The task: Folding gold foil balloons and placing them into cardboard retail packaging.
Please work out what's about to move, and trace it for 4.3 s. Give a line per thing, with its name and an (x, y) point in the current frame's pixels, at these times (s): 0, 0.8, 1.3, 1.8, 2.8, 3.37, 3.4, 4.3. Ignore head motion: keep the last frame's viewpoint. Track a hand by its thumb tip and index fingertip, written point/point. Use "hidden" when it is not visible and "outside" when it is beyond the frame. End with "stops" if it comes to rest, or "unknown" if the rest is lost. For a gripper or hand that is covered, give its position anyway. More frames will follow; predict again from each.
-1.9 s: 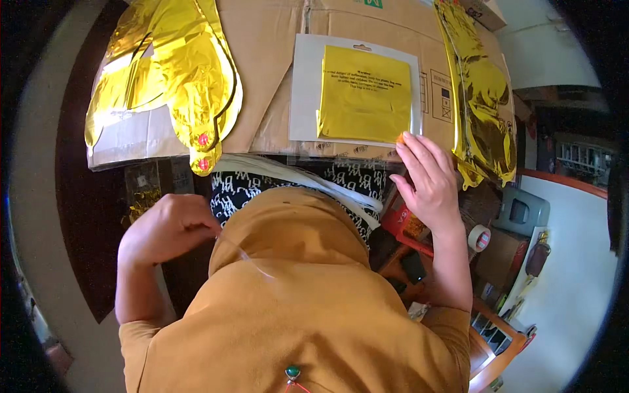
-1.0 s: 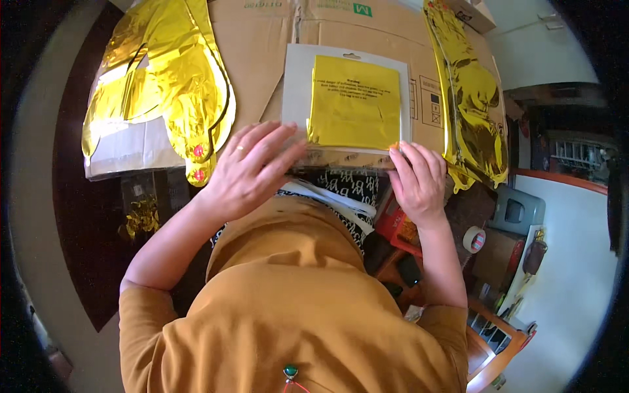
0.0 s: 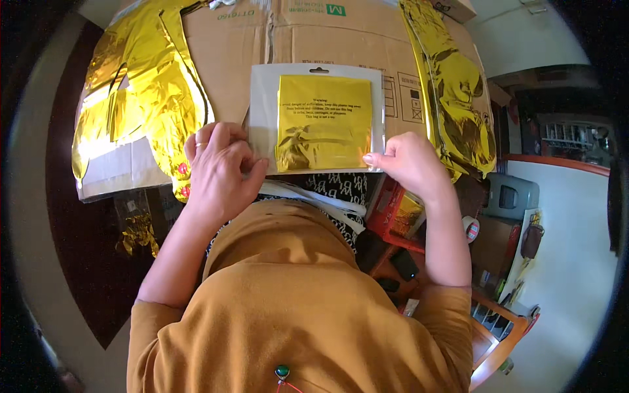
bagged gold balloon retail pack: (317, 119) (321, 122) (422, 213) (406, 210) (401, 200) (408, 201) (409, 201) (410, 189)
left hand: (257, 165)/(247, 163) (278, 174)/(296, 140) (327, 238)/(360, 234) (169, 185)/(177, 175) (389, 217)/(386, 183) (406, 190)/(422, 166) (409, 188)/(428, 166) (406, 183)/(413, 154)
right hand: (366, 162)/(397, 170) (348, 128)/(370, 92) (452, 222)/(449, 215) (417, 209)/(418, 204) (414, 194)/(408, 192) (393, 211)/(388, 212) (393, 212)/(388, 216) (397, 192)/(391, 198)

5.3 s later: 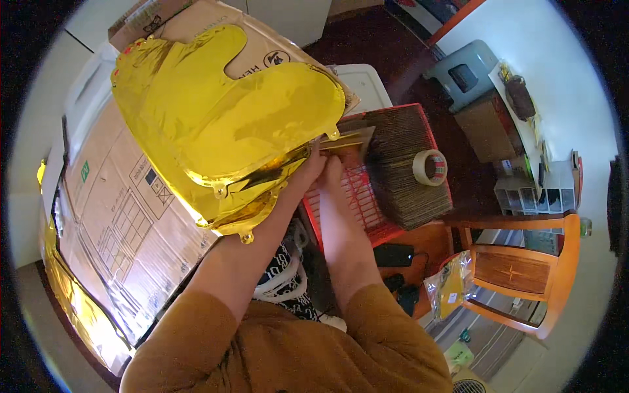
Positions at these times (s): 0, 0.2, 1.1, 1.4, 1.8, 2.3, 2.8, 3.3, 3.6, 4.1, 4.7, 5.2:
gold foil letter A balloon: (75, 293) (75, 293) (75, 293) (75, 293) (75, 293) (75, 293) (75, 293) (75, 293) (75, 293) (87, 308) (79, 306) (77, 288)
left hand: (326, 156)/(319, 135) (328, 171)/(317, 136) (323, 153)/(328, 128) (314, 163)/(318, 138) (317, 200)/(322, 173) (245, 294)/(242, 271) (226, 313)/(220, 293) (168, 371)/(167, 368) (143, 353)/(125, 343) (138, 353)/(122, 342) (110, 330)/(114, 334) (62, 332)/(63, 326)
right hand: (329, 155)/(329, 146) (338, 159)/(335, 151) (335, 146)/(324, 136) (345, 146)/(340, 138) (349, 139)/(357, 139) (344, 144)/(339, 146) (349, 155)/(345, 157) (324, 210)/(318, 213) (158, 329)/(158, 330) (114, 316)/(106, 311) (105, 322)/(101, 320) (120, 327)/(98, 304)

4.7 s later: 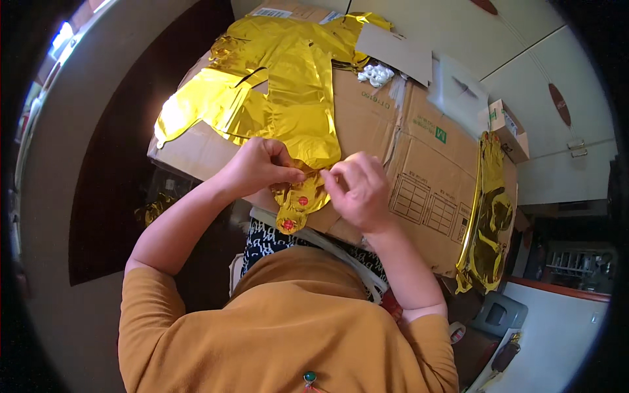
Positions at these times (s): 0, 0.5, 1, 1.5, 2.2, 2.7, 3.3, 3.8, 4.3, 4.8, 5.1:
gold foil letter A balloon: (278, 96) (266, 76) (266, 103) (236, 51) (88, 82) (335, 130) (396, 162) (403, 168) stops
left hand: (302, 173)/(288, 174) (212, 49)/(217, 52) (311, 90)/(313, 60) (223, 16)/(223, 21) unknown
right hand: (325, 172)/(338, 173) (309, 187)/(321, 147) (301, 120)/(312, 108) (298, 119)/(306, 86) (299, 116)/(307, 79) (382, 147)/(380, 145) (429, 147)/(454, 138) (481, 150)/(488, 158) (509, 164)/(507, 161) (512, 168)/(508, 167) (487, 159)/(490, 165)

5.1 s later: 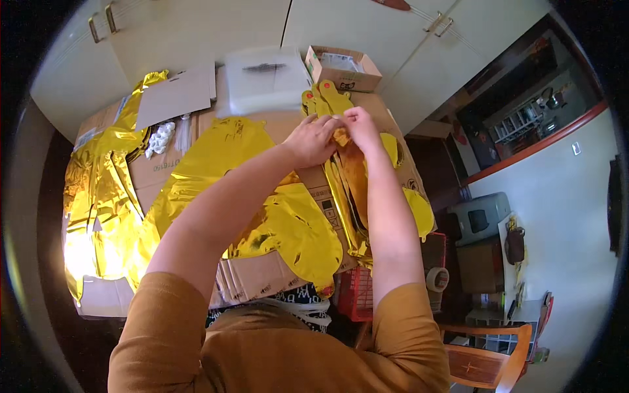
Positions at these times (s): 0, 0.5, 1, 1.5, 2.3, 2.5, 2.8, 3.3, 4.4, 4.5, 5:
gold foil letter balloon: (362, 177) (365, 163) (397, 162) (449, 265) (470, 187) (324, 180) (259, 178) (266, 176) (272, 198) (270, 193) (266, 199)
left hand: (336, 146)/(342, 121) (326, 137)/(329, 122) (353, 154)/(336, 143) (368, 184)/(370, 161) (370, 155)/(366, 134) (285, 121)/(324, 126) (221, 117)/(237, 119) (254, 247)/(253, 238) (210, 282)/(203, 249) (220, 287)/(212, 251) (131, 141)/(128, 136)
right hand: (332, 115)/(343, 116) (357, 114)/(353, 111) (432, 132)/(432, 119) (516, 282)/(520, 273) (504, 168)/(503, 163) (287, 114)/(301, 113) (242, 72)/(240, 76) (260, 81)/(264, 81) (255, 100)/(263, 98) (256, 98)/(264, 97) (259, 96)/(271, 87)

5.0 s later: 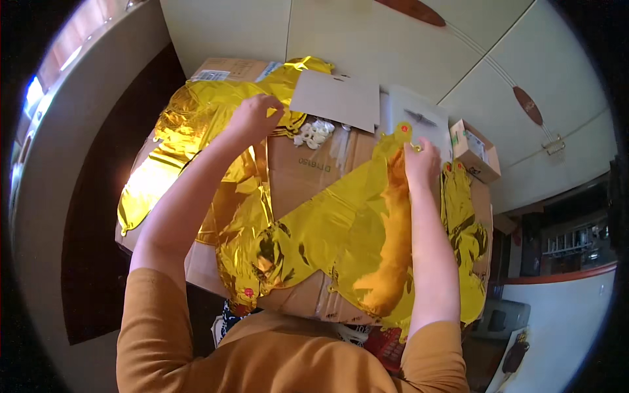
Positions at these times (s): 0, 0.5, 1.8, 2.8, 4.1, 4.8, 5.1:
curved gold foil balloon: (280, 88) (293, 85) (292, 77) (296, 78) (300, 79) (194, 34) (139, 48)
grey cardboard backing card: (336, 100) (354, 95) (360, 92) (372, 81) (370, 100) stops
left hand: (280, 114)/(277, 107) (301, 117)/(285, 110) (318, 105)/(313, 103) (315, 92)/(316, 89) (298, 63)/(287, 55) (180, 3)/(179, 6) outside
right hand: (410, 143)/(422, 140) (349, 119)/(355, 101) (348, 112)/(349, 105) (380, 98)/(376, 84) (309, 114)/(315, 100) (303, 117)/(310, 97) (307, 118)/(311, 96)

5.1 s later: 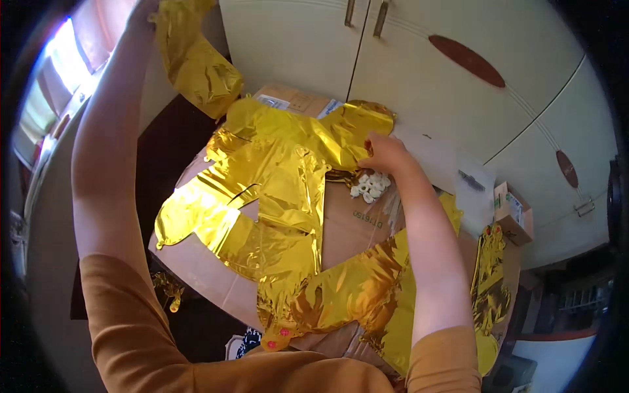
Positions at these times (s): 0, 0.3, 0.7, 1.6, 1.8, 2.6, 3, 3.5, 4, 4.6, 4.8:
curved gold foil balloon: (197, 59) (294, 59) (429, 312) (485, 297) (497, 244) (430, 286) (424, 294) (422, 303) (421, 309) stops
left hand: outside (332, 22)/(342, 19) (484, 315)/(510, 256) (460, 279)/(463, 268) (497, 220)/(493, 210) (407, 211)/(419, 204) (393, 257)/(402, 245) (387, 302)/(405, 284) stops
right hand: (361, 164)/(367, 141) (386, 144)/(422, 88) (468, 314)/(504, 253) (541, 294)/(544, 274) (563, 261)/(561, 245) (410, 350)/(412, 342) (401, 354)/(404, 347) (398, 356)/(402, 348) (408, 392)/(416, 385) (418, 367)/(409, 363) (427, 360)/(421, 360)

